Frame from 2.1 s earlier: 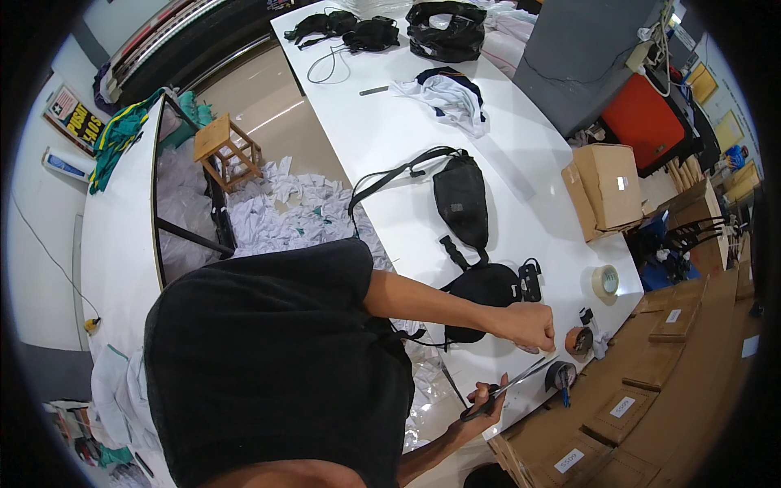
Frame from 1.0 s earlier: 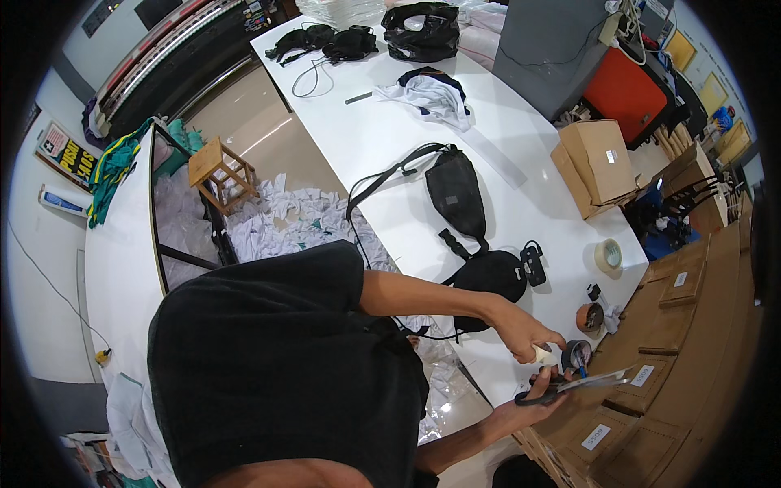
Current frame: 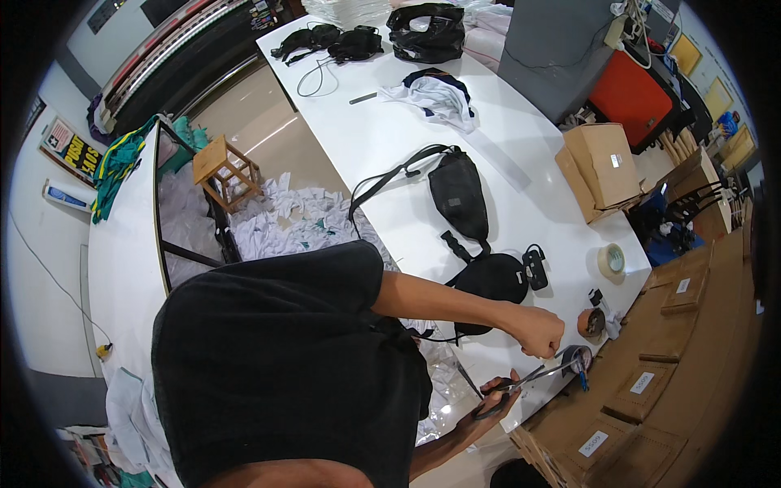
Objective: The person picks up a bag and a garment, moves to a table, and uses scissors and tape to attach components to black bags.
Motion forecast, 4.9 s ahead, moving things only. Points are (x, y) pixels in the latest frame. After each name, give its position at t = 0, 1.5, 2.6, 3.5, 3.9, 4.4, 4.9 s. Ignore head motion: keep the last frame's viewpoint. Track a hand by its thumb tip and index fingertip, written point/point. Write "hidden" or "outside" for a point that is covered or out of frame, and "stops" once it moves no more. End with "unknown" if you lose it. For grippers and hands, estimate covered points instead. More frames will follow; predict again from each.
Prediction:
black-handled scissors: (515, 384) (541, 398) (538, 340) hidden hidden hidden hidden
small piece of masking tape: (550, 359) hidden (511, 318) (463, 234) (337, 161) (251, 118) (251, 87)
marker pen: hidden hidden hidden hidden (363, 184) (283, 125) (264, 78)
left hand: (544, 355)/(531, 354) (569, 344)/(584, 333) (488, 334)/(509, 315) (461, 243)/(468, 239) (306, 146)/(347, 157) (243, 120)/(256, 120) (246, 86)/(254, 89)
right hand: (497, 389)/(515, 374) (506, 408)/(547, 404) (565, 371)/(569, 365) (550, 329)/(545, 325) (356, 190)/(359, 189) (280, 115)/(286, 114) (259, 72)/(266, 75)

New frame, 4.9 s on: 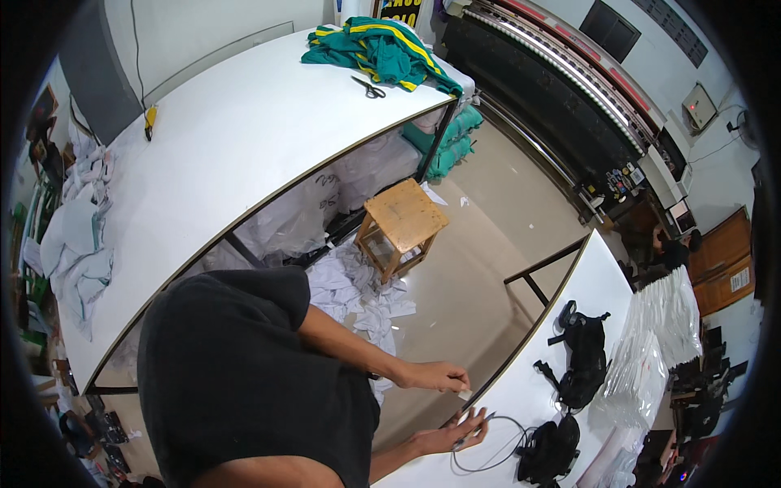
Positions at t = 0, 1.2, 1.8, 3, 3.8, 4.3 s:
marker pen: (471, 429) (554, 356) (547, 339) (551, 329) (564, 322) (556, 316)
small black device with white label: (567, 314) (573, 311) (565, 320) (570, 320) (583, 313) (579, 312)
left hand: (466, 390)/(464, 393) (559, 299)/(579, 303) (568, 315)/(566, 315) (557, 309)/(563, 317) (575, 309)/(571, 312) (571, 311)/(566, 312)
right hand: (483, 423)/(484, 419) (562, 349)/(558, 359) (557, 336)/(549, 343) (558, 327)/(550, 337) (565, 323)/(567, 332) (562, 318)/(557, 328)

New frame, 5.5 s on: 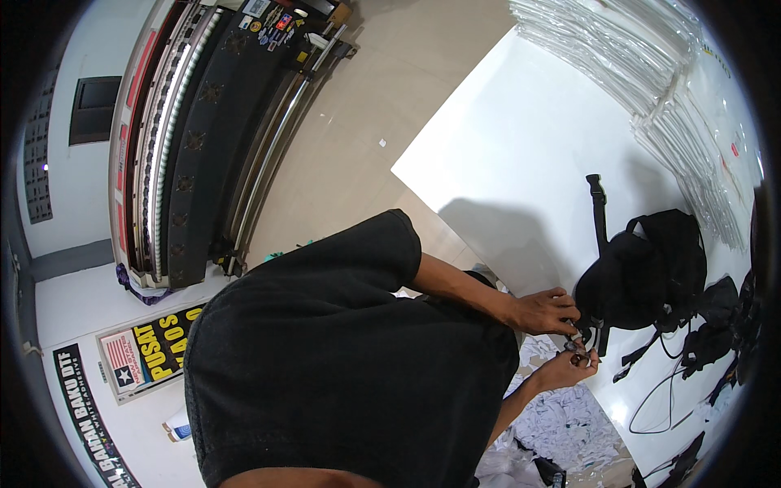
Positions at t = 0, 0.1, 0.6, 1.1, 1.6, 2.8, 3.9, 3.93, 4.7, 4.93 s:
marker pen: (581, 356) (580, 356) (585, 362) (584, 390) (586, 393) (588, 374) (604, 357) (604, 357) (603, 360) (602, 364)
right hand: (578, 348)/(592, 349) (580, 345)/(594, 350) (584, 334)/(600, 360) (595, 374)/(598, 375) (589, 384)/(587, 369) (591, 357)/(585, 355) (594, 333)/(589, 335) stops

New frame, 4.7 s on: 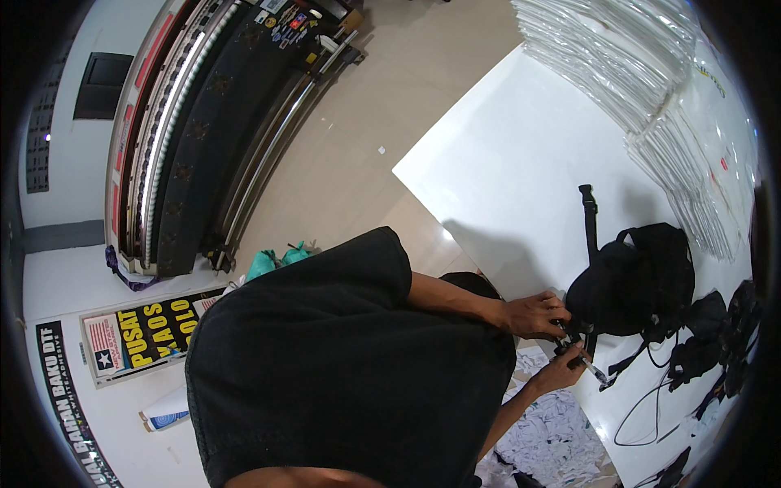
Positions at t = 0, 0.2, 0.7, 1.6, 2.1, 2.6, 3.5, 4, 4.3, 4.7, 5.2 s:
marker pen: (591, 367) (589, 371) (588, 369) (587, 370) (588, 370) (589, 371) (591, 369) (591, 368) (591, 367) (591, 368) (594, 402)
right hand: (581, 343)/(578, 345) (583, 346)/(579, 347) (583, 345)/(581, 348) (584, 347)/(581, 348) (585, 347)/(580, 349) (584, 346)/(581, 348) (582, 342)/(578, 346) (584, 342)/(578, 346) (583, 341)/(577, 346) (583, 342)/(578, 346) (595, 385)/(578, 388)

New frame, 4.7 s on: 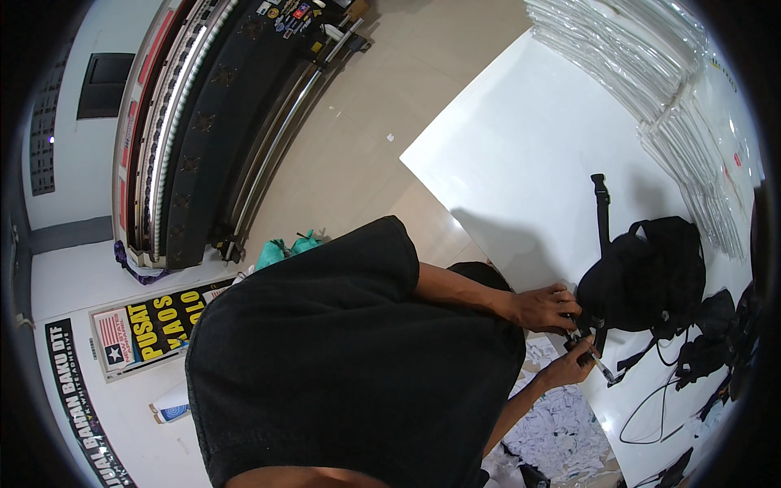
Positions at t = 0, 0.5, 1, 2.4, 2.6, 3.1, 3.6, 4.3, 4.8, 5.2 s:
marker pen: (599, 364) (601, 399) (555, 472) hidden hidden hidden hidden outside (672, 462) (684, 451)
black cap with attached device and cable: (707, 339) (707, 339) (707, 339) (707, 339) (707, 339) (707, 339) (707, 339) (707, 339) (709, 345) (707, 285)
left hand: (559, 332)/(570, 330) (554, 340)/(575, 331) (570, 462)/(578, 465) unknown
right hand: (592, 337)/(587, 341) (602, 382)/(585, 383) (571, 461)/(580, 452) unknown

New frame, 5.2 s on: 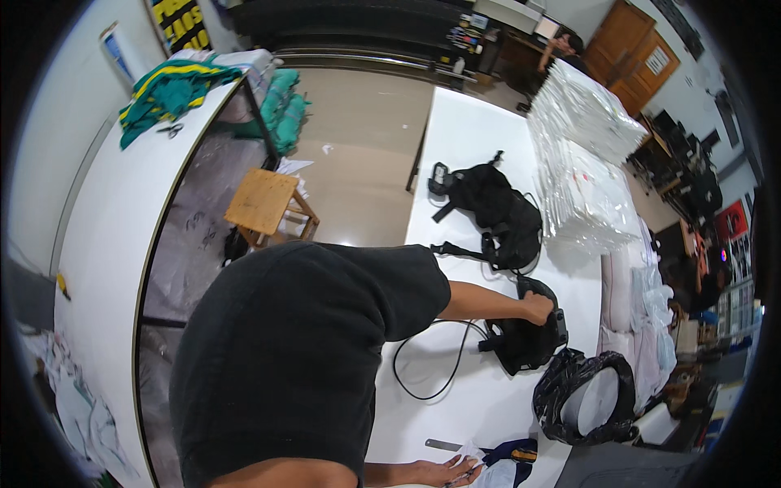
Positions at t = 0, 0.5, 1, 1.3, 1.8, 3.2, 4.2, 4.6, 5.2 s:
marker pen: (464, 473) (440, 464) (447, 416) (460, 385) (456, 369) (452, 382) (447, 367) (457, 364) (463, 371)
left hand: (537, 322)/(541, 310) (518, 338)/(533, 347) (469, 333)/(476, 346) (465, 328)/(487, 324) (455, 350)/(464, 331) (452, 344)/(465, 329) (458, 338)/(468, 326) stops
right hand: (469, 460)/(475, 460) (460, 453)/(461, 457) (458, 401)/(460, 406) (467, 369)/(469, 372) (464, 357)/(468, 360) (458, 367)/(467, 382) (456, 368)/(466, 365) (460, 365)/(471, 362) (460, 367)/(473, 372)

